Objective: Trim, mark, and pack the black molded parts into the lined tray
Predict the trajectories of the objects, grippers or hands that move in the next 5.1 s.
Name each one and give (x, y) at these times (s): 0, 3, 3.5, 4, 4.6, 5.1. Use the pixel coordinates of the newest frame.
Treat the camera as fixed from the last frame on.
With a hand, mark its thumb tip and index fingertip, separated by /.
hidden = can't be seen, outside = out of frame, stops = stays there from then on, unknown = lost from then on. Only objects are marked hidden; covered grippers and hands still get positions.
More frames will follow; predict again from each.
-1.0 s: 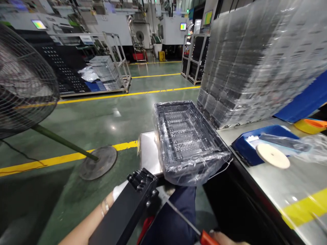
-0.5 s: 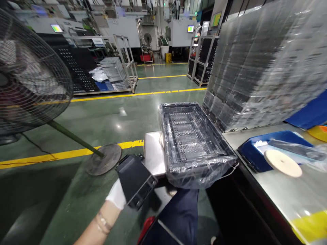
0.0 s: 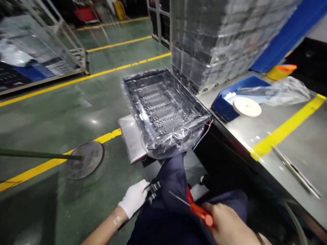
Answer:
black molded plastic housing: (152, 193) hidden (220, 227) (215, 229) (223, 233) (243, 244)
orange air blow gun: (199, 212) (193, 120) stops

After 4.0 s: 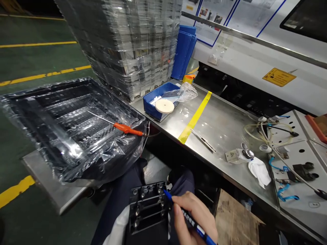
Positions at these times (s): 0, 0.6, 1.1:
blue marker pen: (190, 218) (180, 221) (176, 218)
left hand: (126, 202)/(142, 206) (139, 199)/(154, 207) (147, 198)/(156, 204)
right hand: (177, 204)/(172, 202) (167, 209)/(162, 208) (161, 205)/(155, 201)

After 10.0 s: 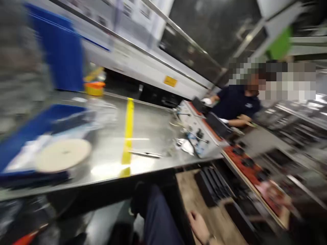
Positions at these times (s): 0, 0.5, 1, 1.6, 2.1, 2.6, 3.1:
black molded plastic housing: (205, 189) (212, 189) (180, 206) outside outside outside outside
slim metal trimming knife: (146, 154) (146, 154) (146, 154) (149, 151) (159, 221) (163, 219) outside
right hand: (184, 206)/(186, 204) (222, 194)/(224, 196) (189, 208)/(189, 194) (148, 157)/(149, 156) (164, 230)/(157, 229) (172, 233)/(167, 239) outside

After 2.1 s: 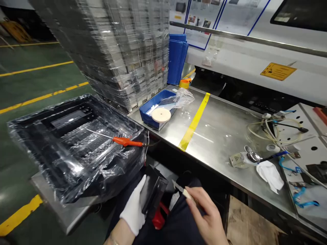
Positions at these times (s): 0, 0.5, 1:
black molded plastic housing: (152, 194) (149, 196) (145, 198)
slim metal trimming knife: (188, 196) (192, 199) (173, 236)
right hand: (189, 199)/(184, 192) (193, 208)/(187, 206) (175, 240)/outside

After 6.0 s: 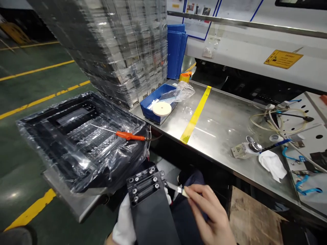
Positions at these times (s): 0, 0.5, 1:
slim metal trimming knife: (184, 193) (170, 187) (180, 182)
right hand: (192, 201)/(183, 191) (177, 194)/(169, 184) (186, 187)/(177, 177)

